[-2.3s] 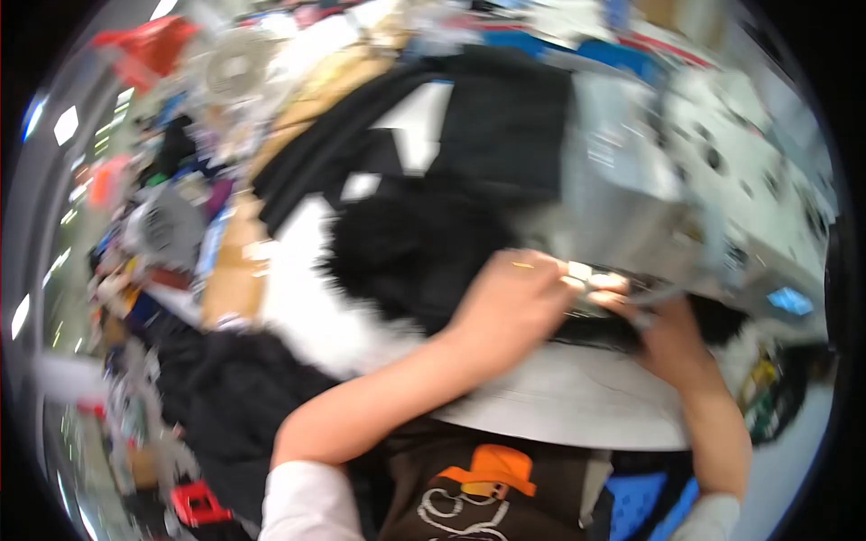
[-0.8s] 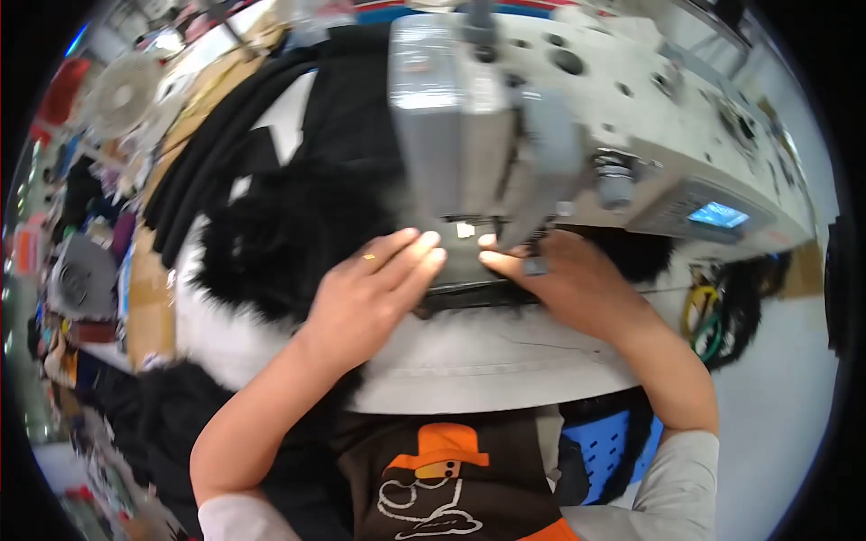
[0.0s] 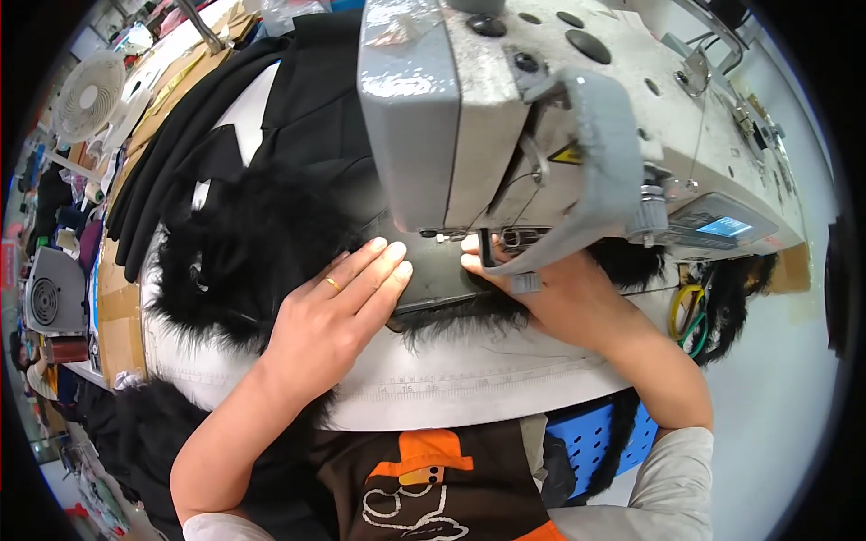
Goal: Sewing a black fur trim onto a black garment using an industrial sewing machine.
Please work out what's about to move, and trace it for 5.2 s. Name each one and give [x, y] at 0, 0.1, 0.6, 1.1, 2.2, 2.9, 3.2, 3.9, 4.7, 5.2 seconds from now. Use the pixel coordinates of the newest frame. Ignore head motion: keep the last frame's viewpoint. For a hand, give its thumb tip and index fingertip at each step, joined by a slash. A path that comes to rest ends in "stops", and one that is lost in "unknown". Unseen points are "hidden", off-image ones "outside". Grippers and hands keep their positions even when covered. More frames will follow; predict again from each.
black garment with fur trim: [304, 216] [303, 216] [302, 217] [315, 199] [327, 192] [304, 213] [300, 209] [332, 187] [329, 187] [337, 185]
left hand: [369, 305]/[395, 272] [369, 303]/[396, 270] [375, 297]/[403, 268] [386, 276]/[418, 249] [399, 275]/[425, 245] [374, 289]/[398, 259] [364, 285]/[385, 254] [386, 270]/[412, 245] [387, 271]/[406, 252] [391, 274]/[406, 252]
right hand: [517, 288]/[498, 269] [524, 298]/[467, 272] [546, 281]/[511, 255] [564, 280]/[541, 254] [550, 275]/[518, 257] [523, 272]/[503, 256] [531, 270]/[501, 255] [596, 279]/[558, 246] [590, 287]/[553, 257] [579, 281]/[564, 266]

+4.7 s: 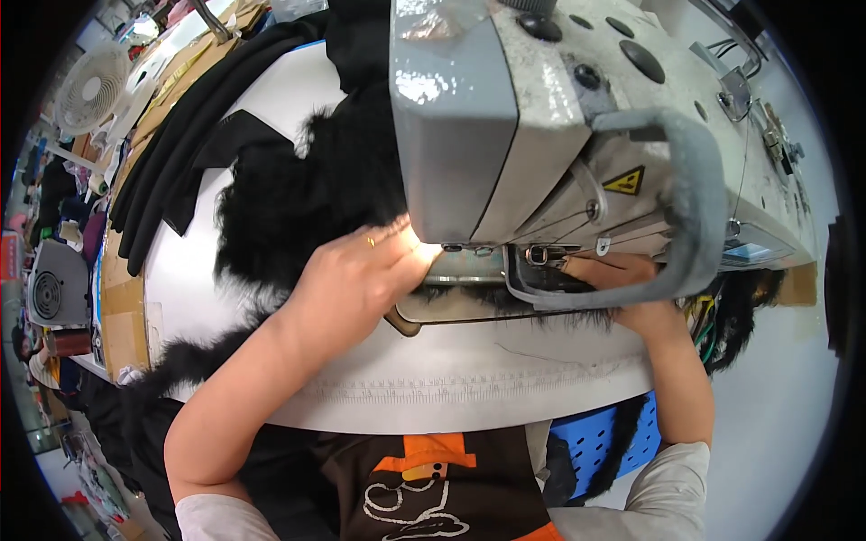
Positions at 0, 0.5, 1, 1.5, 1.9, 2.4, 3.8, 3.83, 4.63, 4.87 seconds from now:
black garment with fur trim: [338, 183] [346, 180] [344, 184] [315, 202] [328, 217] [353, 232] [320, 194] [321, 194] [342, 182] [344, 178]
left hand: [397, 271]/[418, 252] [402, 275]/[419, 253] [404, 273]/[420, 254] [399, 282]/[428, 246] [386, 303]/[423, 259] [372, 159]/[368, 91] [396, 286]/[426, 252] [398, 286]/[429, 252] [405, 282]/[433, 252] [404, 273]/[429, 247]
right hand: [602, 292]/[566, 261] [591, 286]/[577, 270] [600, 284]/[585, 264] [574, 290]/[536, 249] [545, 287]/[511, 270] [545, 281]/[520, 265] [579, 279]/[549, 255] [582, 280]/[551, 254] [594, 284]/[580, 266] [595, 281]/[582, 263]

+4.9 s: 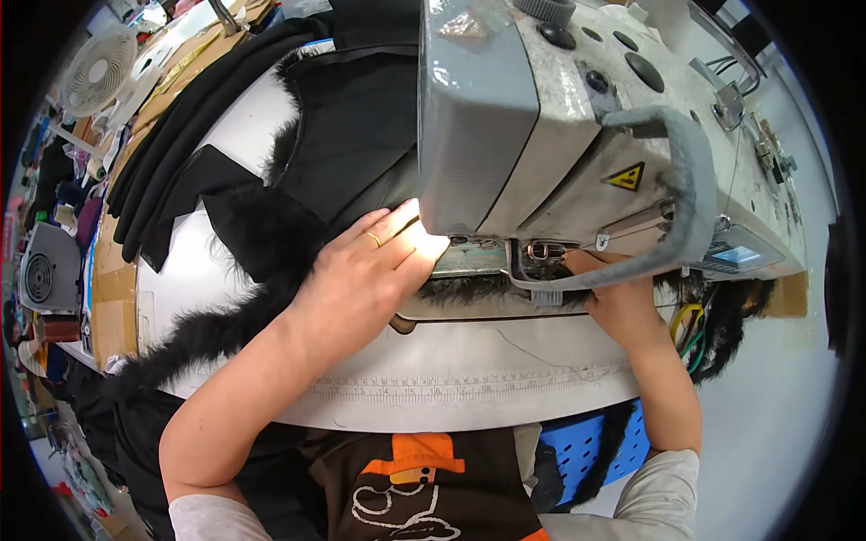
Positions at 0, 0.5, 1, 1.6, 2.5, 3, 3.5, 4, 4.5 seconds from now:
black garment with fur trim: [345, 176] [350, 179] [338, 193] [323, 216] [356, 186] [357, 178] [359, 178] [352, 200] [361, 193]
left hand: [401, 272]/[427, 247] [403, 283]/[429, 250] [385, 302]/[407, 261] [405, 297]/[432, 263] [405, 288]/[424, 264] [410, 278]/[425, 254] [408, 285]/[422, 254] [392, 289]/[418, 259] [407, 286]/[435, 253]
right hand: [587, 288]/[575, 270] [547, 273]/[535, 255] [520, 286]/[508, 270] [571, 278]/[539, 256] [582, 280]/[564, 260] [579, 272]/[568, 255] [526, 272]/[519, 261] [533, 282]/[512, 264] [571, 284]/[536, 257]

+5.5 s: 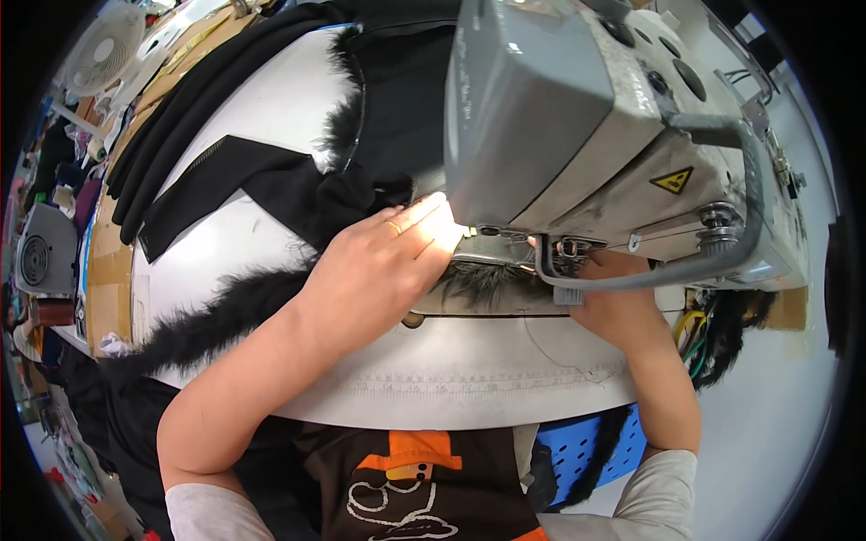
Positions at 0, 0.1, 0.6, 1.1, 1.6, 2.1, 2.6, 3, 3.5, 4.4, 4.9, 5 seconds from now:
black garment with fur trim: [386, 160] [391, 157] [378, 182] [373, 196] [381, 185] [389, 171] [398, 164] [398, 155] [391, 150] [424, 144] [389, 104] [378, 114]
left hand: [420, 269]/[432, 246] [423, 269]/[436, 245] [405, 284]/[427, 246] [408, 284]/[429, 251] [409, 282]/[432, 250] [407, 270]/[437, 244] [404, 271]/[428, 243] [417, 293]/[430, 249] [331, 144]/[319, 124] [423, 16]/[438, 42] outside [277, 17]/[277, 29]
right hand: [574, 283]/[568, 271] [565, 280]/[550, 263] [545, 294]/[506, 260] [542, 285]/[524, 267] [531, 277]/[528, 256] [536, 292]/[511, 256] [540, 301]/[505, 257] [548, 293]/[509, 244] [542, 291]/[521, 264] [543, 292]/[521, 264] [545, 289]/[541, 275] [546, 291]/[542, 277]

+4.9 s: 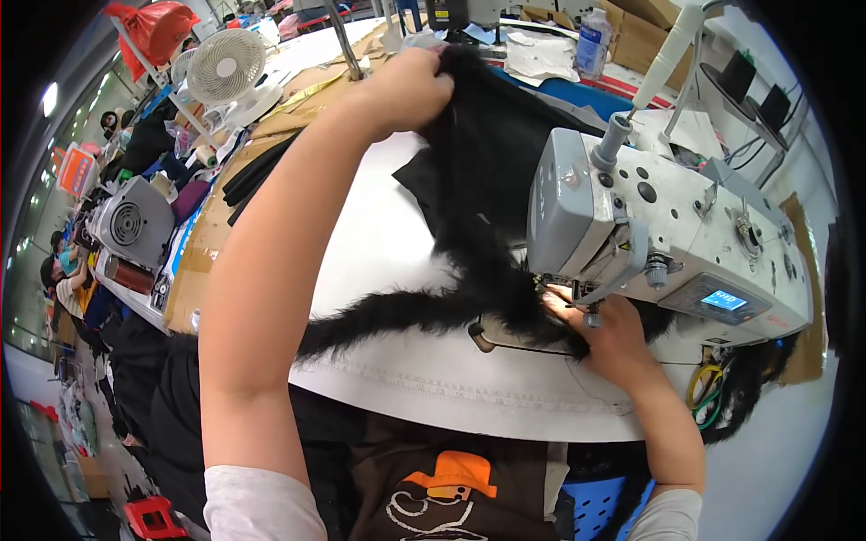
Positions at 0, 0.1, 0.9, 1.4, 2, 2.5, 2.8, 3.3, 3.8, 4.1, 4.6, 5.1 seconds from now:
black garment with fur trim: [487, 189] [480, 196] [476, 212] [436, 197] [459, 218] [465, 243] [470, 243] [472, 235] [470, 246] [470, 247] [472, 248] [466, 252]
left hand: [450, 83]/[442, 90] [415, 108]/[411, 115] [500, 276]/[494, 265] [469, 287]/[471, 234] [487, 298]/[479, 272] [471, 329]/[492, 290] [462, 331]/[488, 307] [457, 300]/[486, 282] [462, 325]/[502, 304] stops
right hand: [587, 344]/[584, 331] [587, 344]/[584, 332] [579, 337]/[567, 320] [569, 337]/[563, 329] [572, 335]/[571, 335] [560, 337]/[560, 319] [573, 344]/[560, 328] [575, 343]/[577, 342] [574, 341]/[547, 317] [576, 348]/[575, 341] [585, 344]/[561, 319] [584, 347]/[568, 323]

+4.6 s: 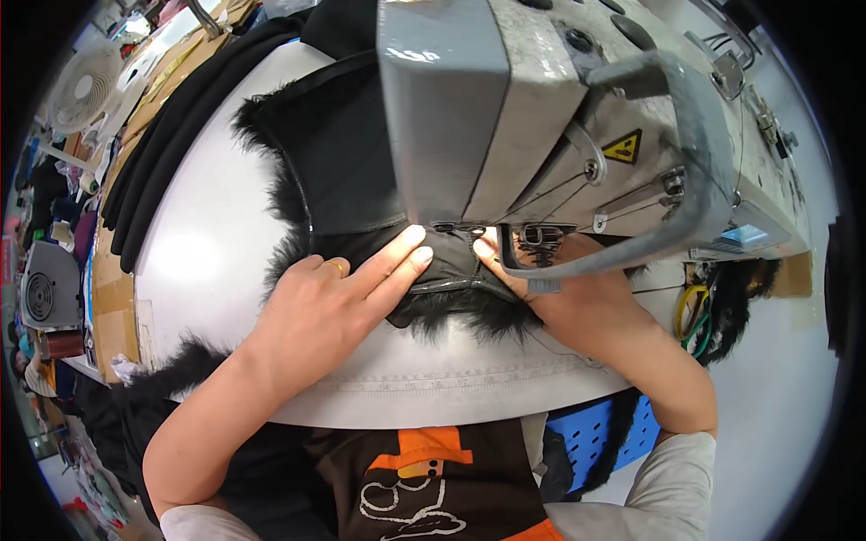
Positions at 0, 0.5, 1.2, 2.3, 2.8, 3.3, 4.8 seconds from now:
black garment with fur trim: [355, 192] [347, 200] [364, 170] [370, 158] [366, 170] [366, 177] [371, 160]
left hand: [358, 299]/[411, 254] [356, 293]/[413, 249] [375, 279]/[427, 240] [381, 265]/[426, 231] [361, 288]/[393, 245] [380, 288]/[407, 243] [395, 273]/[416, 239]
right hand: [535, 283]/[496, 257] [534, 287]/[506, 260] [550, 287]/[533, 272] [529, 275]/[504, 247] [522, 274]/[494, 254] [546, 278]/[529, 261] [567, 277]/[569, 271]

